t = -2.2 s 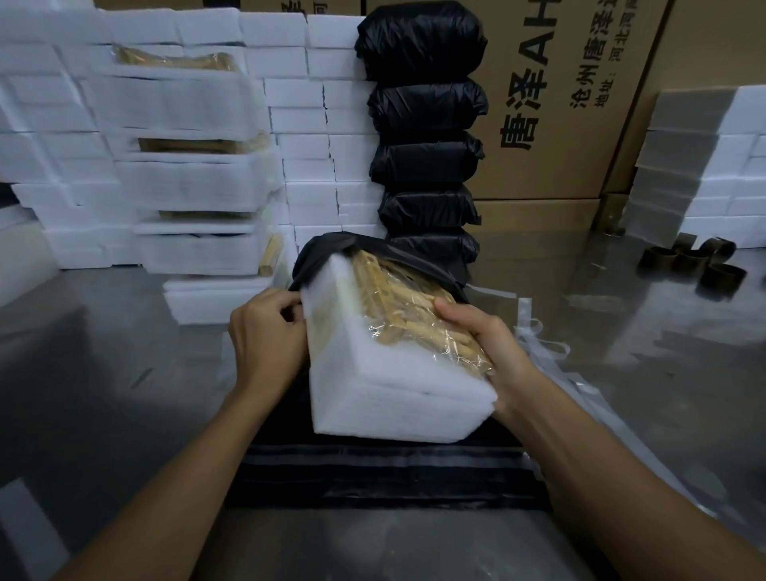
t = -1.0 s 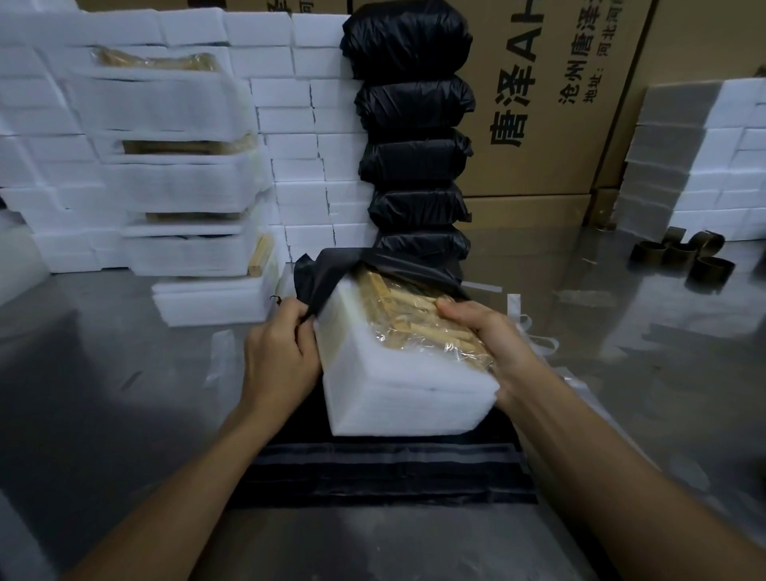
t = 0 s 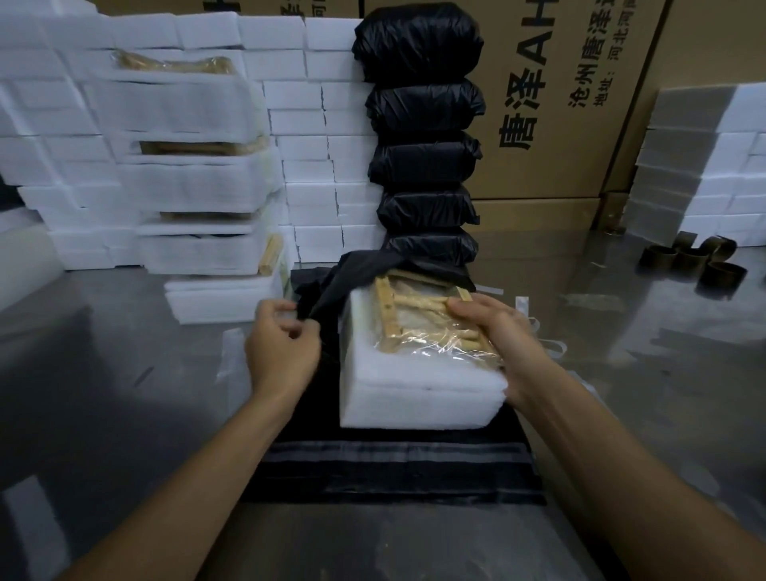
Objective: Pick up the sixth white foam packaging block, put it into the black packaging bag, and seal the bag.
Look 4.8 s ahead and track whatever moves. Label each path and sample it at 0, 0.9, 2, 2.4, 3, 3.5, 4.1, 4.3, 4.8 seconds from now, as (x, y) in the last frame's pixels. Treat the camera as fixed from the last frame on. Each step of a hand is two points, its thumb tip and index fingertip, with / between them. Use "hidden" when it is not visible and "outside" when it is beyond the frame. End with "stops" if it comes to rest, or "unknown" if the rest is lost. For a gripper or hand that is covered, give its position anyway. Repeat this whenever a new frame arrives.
white foam block with wrapped wooden frame: (419, 353) (407, 388) (392, 364) hidden hidden hidden hidden hidden hidden
black plastic mailing bag: (365, 276) (386, 306) (380, 300) (390, 322) (368, 318) (381, 308) (378, 315) (372, 316) (370, 312)
left hand: (312, 323)/(306, 313) (337, 388)/(334, 348) (343, 426)/(324, 340) (349, 358)/(314, 381) (355, 360)/(331, 388) (393, 351)/(372, 283) (369, 338)/(322, 292) (323, 346)/(324, 346) (331, 363)/(331, 351)
right hand: (444, 308)/(449, 299) (486, 382)/(455, 339) (419, 403)/(428, 352) (432, 345)/(457, 355) (391, 343)/(405, 280) (450, 338)/(444, 331) (404, 361)/(402, 277) (384, 348)/(385, 280) (415, 330)/(421, 265)

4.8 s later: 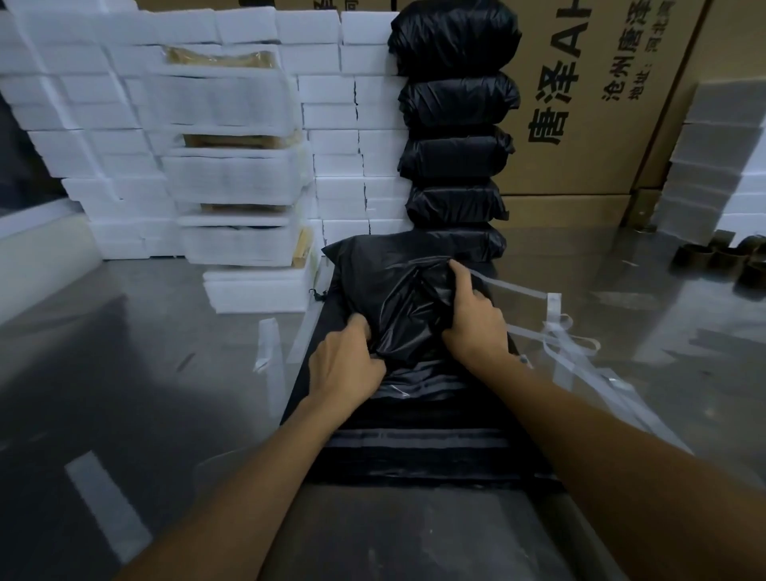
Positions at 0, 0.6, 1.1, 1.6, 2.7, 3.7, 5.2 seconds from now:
black plastic mailing bag: (403, 305) (405, 304) (410, 314) (414, 333) (406, 338) (408, 348) (412, 346)
translucent adhesive liner strip: (413, 386) (417, 383) (432, 395) (426, 430) (425, 467) (433, 486) (439, 461)
left hand: (364, 354)/(365, 342) (354, 339)/(355, 340) (352, 340)/(370, 327) (361, 350)/(343, 391) (412, 318)/(359, 268) (384, 264)/(353, 274) (356, 358)/(353, 352)
right hand: (446, 324)/(453, 259) (432, 322)/(460, 258) (462, 328)/(454, 294) (438, 317)/(471, 359) (426, 321)/(431, 279) (403, 269)/(400, 281) (457, 349)/(479, 345)

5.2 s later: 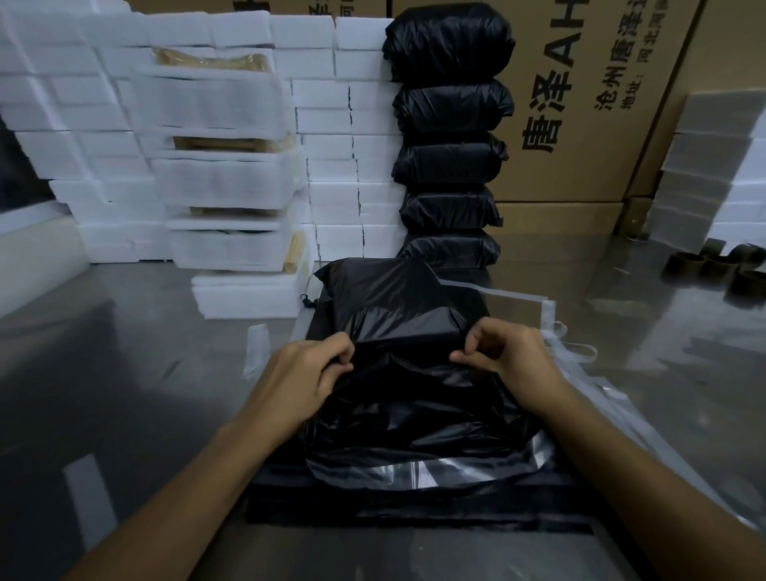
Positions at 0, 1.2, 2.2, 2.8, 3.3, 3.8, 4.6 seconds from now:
black plastic mailing bag: (405, 353) (401, 331) (399, 340) (396, 338) (407, 341) (407, 342) (431, 330)
translucent adhesive liner strip: (431, 473) (486, 363) hidden hidden (405, 326) (405, 331) (437, 332)
left hand: (347, 366)/(343, 360) (325, 322)/(336, 351) (303, 301)/(313, 294) (281, 325)/(287, 318) (297, 335)/(297, 320) (305, 329)/(307, 315) (290, 334)/(295, 301)
right hand: (450, 357)/(473, 353) (467, 329)/(461, 300) (495, 293)/(487, 311) (520, 276)/(492, 297) (499, 305)/(497, 298) (503, 308)/(502, 307) (303, 332)/(306, 305)

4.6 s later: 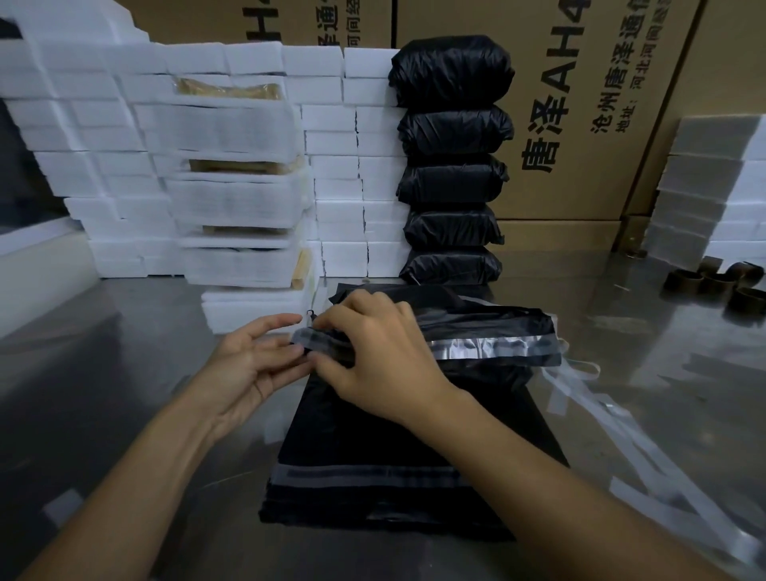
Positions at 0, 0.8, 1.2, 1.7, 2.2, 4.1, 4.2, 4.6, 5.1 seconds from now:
black plastic mailing bag: (437, 347) (437, 345) (437, 345) (441, 341) (424, 352) (425, 359) (426, 359) (431, 366) (435, 370)
translucent adhesive liner strip: (443, 349) (440, 349) (440, 350) (461, 349) (473, 312) hidden hidden hidden hidden
left hand: (300, 351)/(304, 318) (304, 348)/(314, 316) (305, 350)/(315, 316) (306, 357)/(316, 321) (297, 354)/(301, 327) (358, 362)/(365, 344) (365, 360)/(371, 340) (363, 356)/(364, 345) (361, 360)/(349, 339)
right hand: (313, 349)/(316, 322) (306, 326)/(306, 340) (308, 327)/(305, 343) (349, 281)/(342, 298) (463, 249)/(464, 261) unknown

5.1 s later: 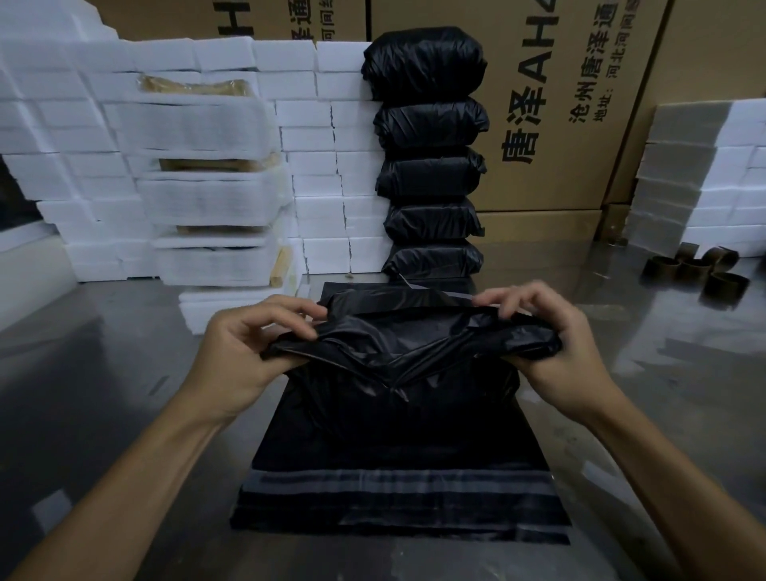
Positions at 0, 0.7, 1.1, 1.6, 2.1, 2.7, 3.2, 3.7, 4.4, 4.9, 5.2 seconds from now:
black plastic mailing bag: (405, 362) (401, 360) (398, 364) (406, 362) (402, 355) (395, 347) (393, 348) (392, 348) (394, 356) (395, 357) (399, 350)
left hand: (330, 355)/(319, 334) (301, 312)/(323, 314) (295, 317)/(316, 321) (322, 342)/(303, 378) (415, 376)/(399, 326) (380, 359)/(384, 309) (365, 360)/(370, 303) (372, 320)/(374, 294) (357, 328)/(357, 364) (362, 341)/(342, 340) (378, 348)/(371, 334)
right hand: (480, 341)/(495, 309) (494, 297)/(470, 295) (485, 309)/(468, 325) (469, 329)/(474, 357) (413, 337)/(407, 320) (400, 328)/(412, 297) (423, 327)/(425, 302) (394, 325)/(410, 300) (429, 329)/(425, 328) (434, 340)/(432, 346) (439, 332)/(436, 347)

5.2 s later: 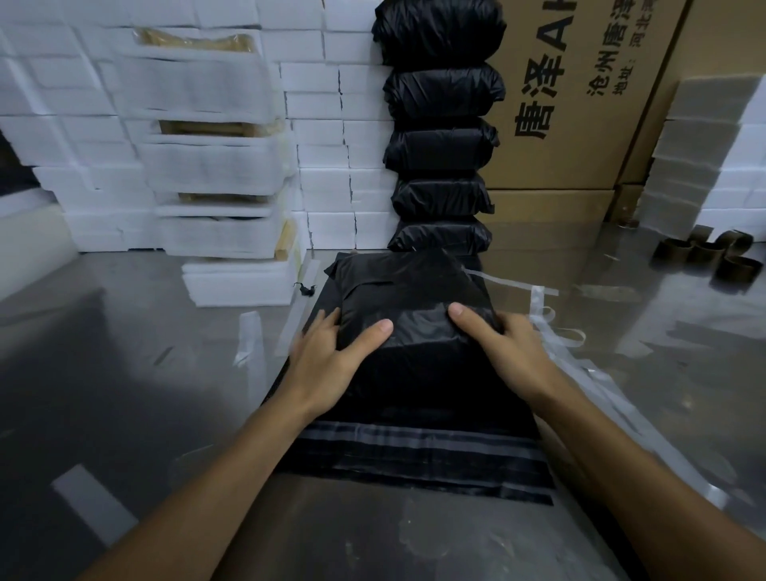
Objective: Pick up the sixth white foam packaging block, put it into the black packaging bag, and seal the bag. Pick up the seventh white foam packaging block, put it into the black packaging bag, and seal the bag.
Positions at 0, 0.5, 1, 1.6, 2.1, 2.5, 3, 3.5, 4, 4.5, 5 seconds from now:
black plastic mailing bag: (409, 323) (416, 309) (539, 288) (537, 252) (530, 246) (524, 232) (517, 222) stops
left hand: (388, 321)/(379, 308) (386, 308)/(388, 306) (380, 352)/(359, 321) (390, 359)/(361, 325) (391, 358)/(363, 323) (396, 356)/(365, 320) (394, 359)/(369, 315) (393, 352)/(362, 320) (365, 334)/(344, 324) (233, 130)/(220, 46) (232, 122)/(219, 57)
right hand: (450, 306)/(445, 323) (452, 292)/(437, 300) (573, 274)/(542, 288) (566, 243)/(559, 271) (528, 259)/(545, 264) (478, 259)/(515, 244) (473, 249)/(505, 234) (438, 275)/(452, 267) (494, 292)/(494, 296) (476, 308)/(476, 308) (469, 313)/(468, 316)

